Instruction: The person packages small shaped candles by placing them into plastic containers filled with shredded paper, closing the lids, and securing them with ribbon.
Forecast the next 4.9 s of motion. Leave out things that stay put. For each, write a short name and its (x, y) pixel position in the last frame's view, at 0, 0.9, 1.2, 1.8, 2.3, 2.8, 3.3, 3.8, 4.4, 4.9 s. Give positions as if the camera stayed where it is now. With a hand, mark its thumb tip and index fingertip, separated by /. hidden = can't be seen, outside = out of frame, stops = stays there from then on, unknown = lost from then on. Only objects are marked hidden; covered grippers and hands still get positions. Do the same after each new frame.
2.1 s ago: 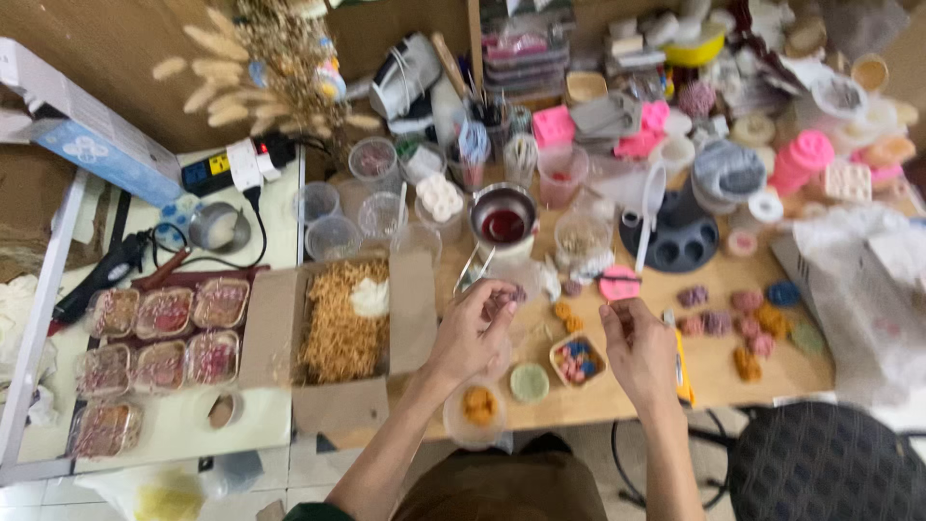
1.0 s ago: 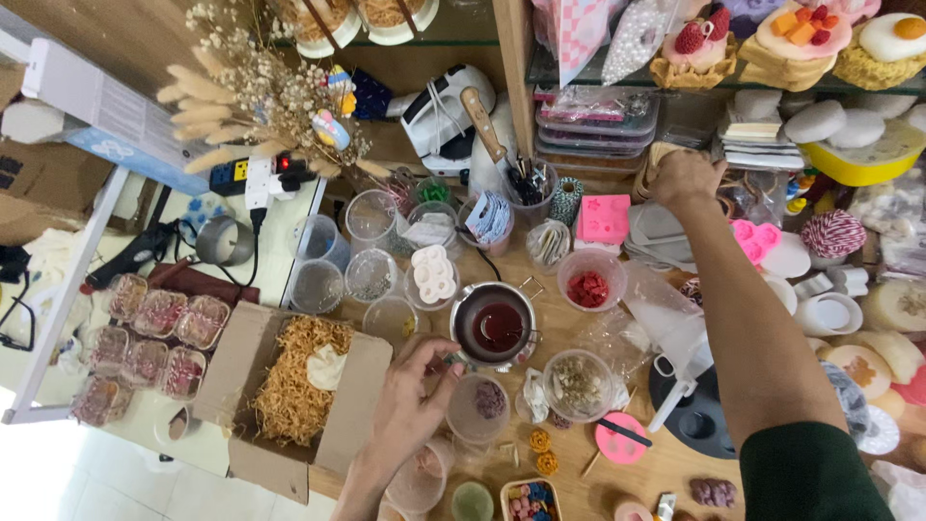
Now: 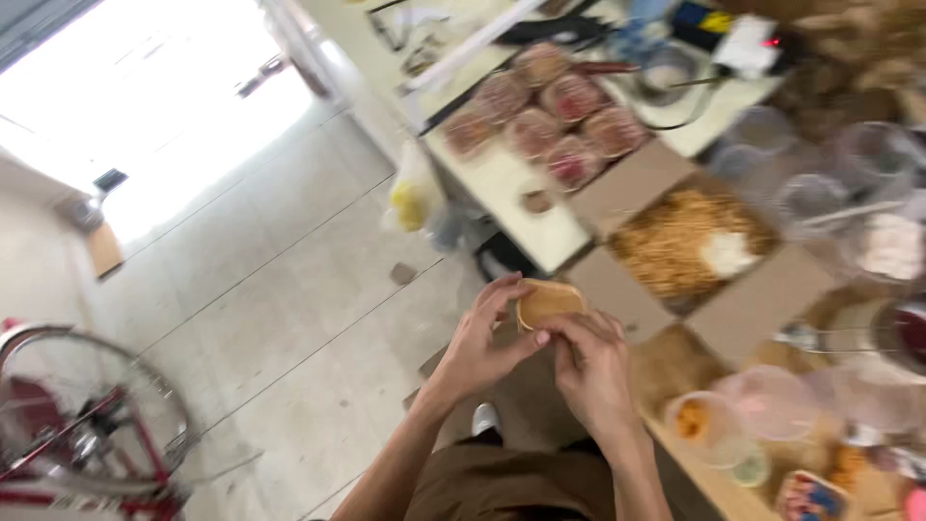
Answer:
small square kraft paper tray: (550, 304) (498, 154) (501, 155) (493, 183) stops
handful of shredded paper: hidden hidden hidden hidden hidden (681, 198) (641, 173) (593, 138) (613, 112) (649, 170)
left hand: (545, 338)/(531, 283) (496, 171)/(479, 142) (499, 181)/(479, 130) (538, 184)/(550, 153) (553, 235)/(572, 220) (666, 200)/(702, 170) (669, 140)/(667, 160) (613, 100)/(612, 119) (622, 63)/(635, 93) (668, 130)/(685, 142)
right hand: (558, 330)/(546, 318) (543, 188)/(542, 173) (573, 195)/(578, 184) (678, 257)/(688, 242) (654, 259)/(670, 247) (681, 217)/(691, 206) (630, 195)/(687, 174) (679, 190)/(657, 192) (683, 243)/(707, 221) (678, 170)/(671, 140)

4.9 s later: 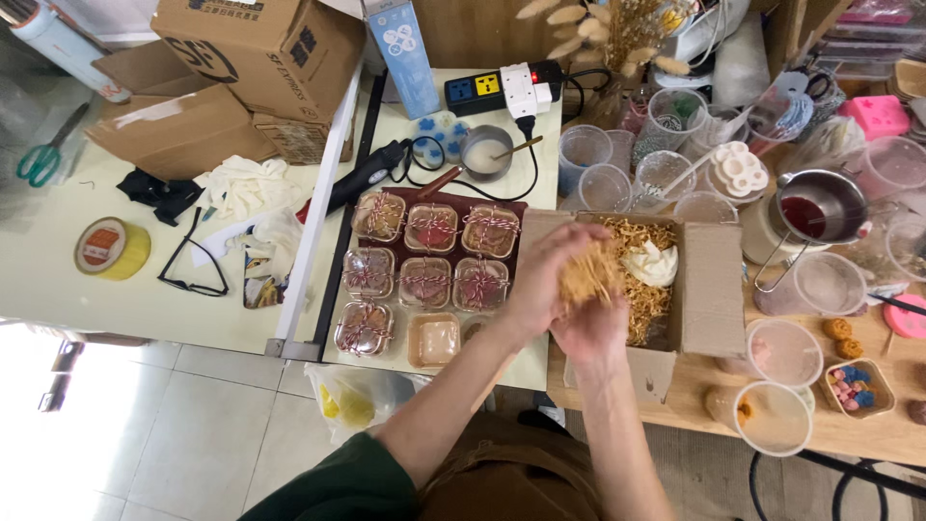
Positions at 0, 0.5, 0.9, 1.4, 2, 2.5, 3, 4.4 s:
handful of shredded paper: (589, 274) (524, 284) hidden hidden hidden (406, 320) (420, 353) (445, 345)
left hand: (586, 241)/(603, 237) (528, 280)/(485, 218) (422, 281)/(479, 267) (378, 268)/(446, 248) (362, 285)/(425, 248) (396, 293)/(425, 290) (405, 333)/(420, 315) (420, 370)/(429, 354)
right hand: (606, 255)/(576, 232) (541, 256)/(520, 247) (422, 314)/(426, 317) (406, 308)/(414, 252) (367, 358)/(384, 290) (381, 327)/(398, 269) (484, 368)/(487, 346) (445, 364)/(450, 368)

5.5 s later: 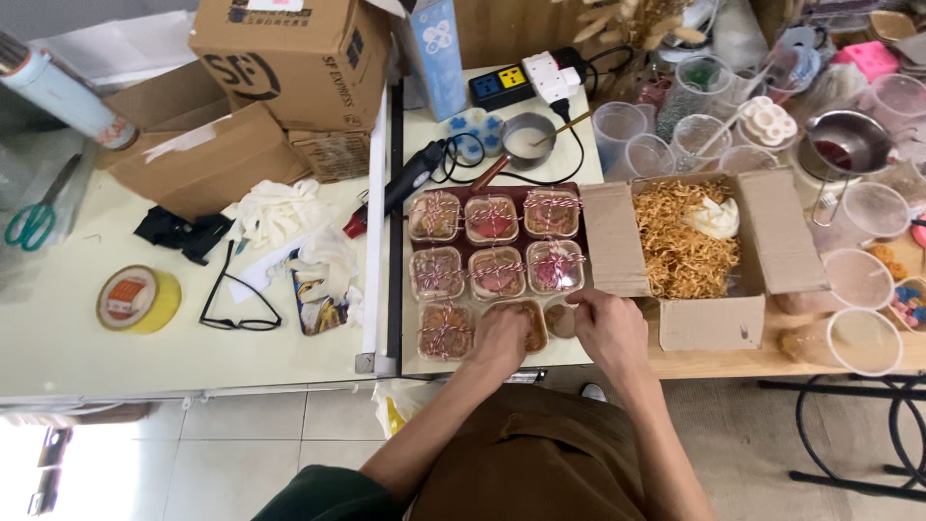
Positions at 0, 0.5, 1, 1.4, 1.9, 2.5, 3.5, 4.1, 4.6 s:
small square kraft paper tray: (519, 327) (496, 316) (496, 316) (496, 316) (496, 316) (496, 316) (506, 315) (513, 313) (513, 313)
purple shaped candle: hidden outside outside outside outside outside (508, 316) stops
left hand: (514, 333)/(520, 337) (600, 327)/(598, 314) (855, 301)/(869, 266) outside outside outside (514, 355)/(482, 324) (511, 362)/(478, 323) (513, 362)/(500, 345)
right hand: (586, 303)/(573, 299) (665, 341)/(656, 331) outside outside outside outside (521, 332)/(499, 298) (566, 300)/(556, 292) (571, 304)/(572, 298)

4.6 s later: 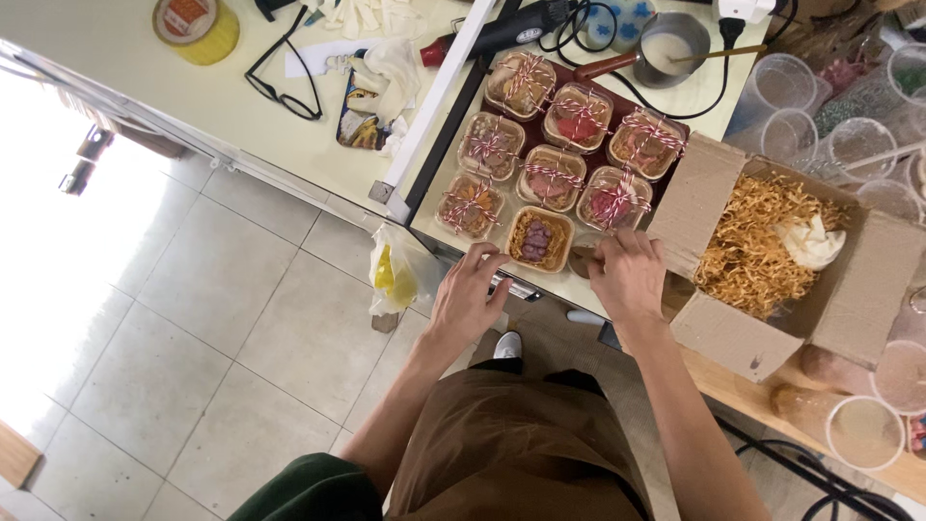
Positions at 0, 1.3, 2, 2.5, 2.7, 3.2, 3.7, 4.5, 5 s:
small round brown tag: (583, 260) (554, 274) (560, 225) (555, 246) hidden hidden hidden hidden hidden
left hand: (510, 281)/(508, 260) (553, 290)/(549, 287) (524, 276)/(516, 235) (523, 277)/(516, 223) (550, 280)/(544, 230) outside/(868, 491) outside outside outside
right hand: (597, 261)/(600, 256) (569, 282)/(565, 269) (573, 226)/(576, 215) (572, 249)/(584, 224) (640, 307)/(661, 289) outside outside outside outside

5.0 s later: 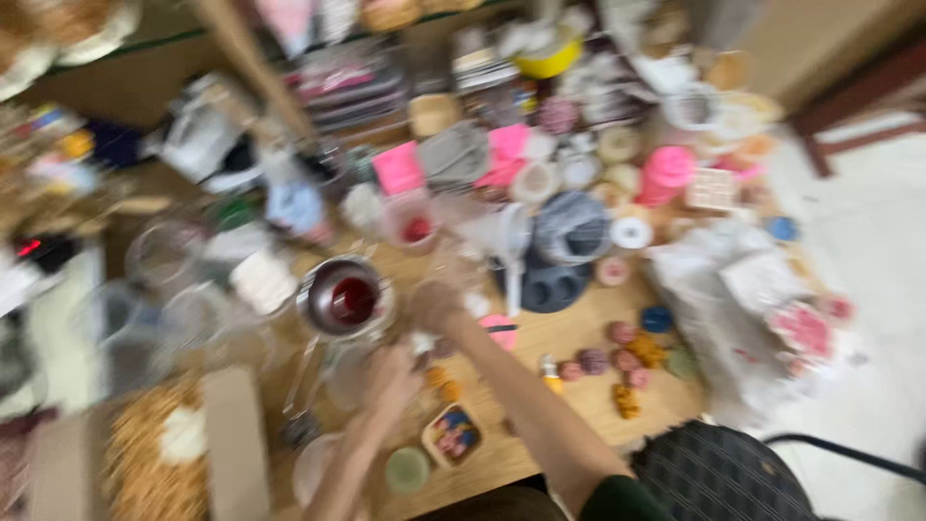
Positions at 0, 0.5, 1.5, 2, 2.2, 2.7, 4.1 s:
left hand: (428, 352)/(405, 310) (418, 327)/(421, 311) outside outside outside outside outside
right hand: (412, 307)/(422, 309) (426, 324)/(433, 318) outside outside outside outside outside

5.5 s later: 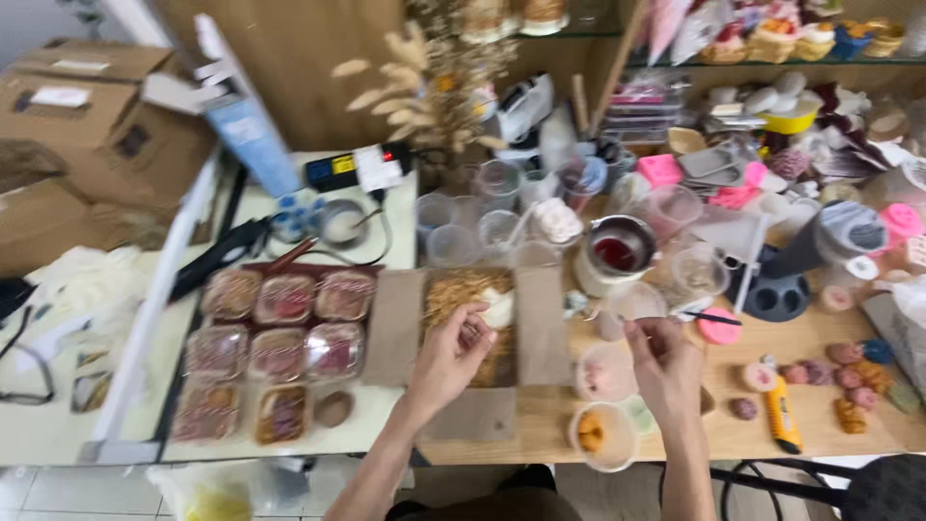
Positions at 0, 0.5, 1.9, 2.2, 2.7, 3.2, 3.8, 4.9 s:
clear plastic lid: hidden hidden hidden (700, 97) (680, 178) (525, 434) (357, 452) (286, 370)
left hand: (498, 330)/(493, 302) (589, 289)/(582, 268) (662, 181)/(646, 172) (672, 176)/(658, 168) (681, 168)/(642, 158) (493, 417)/(522, 374) (290, 510)/(314, 478) (273, 423)/(274, 404)
right hand: (634, 319)/(634, 324) (666, 303)/(669, 314) (663, 115)/(666, 108) (689, 103)/(694, 99) (696, 199)/(702, 185) (562, 478)/(514, 376) (376, 501)/(350, 406) (262, 398)/(286, 333)

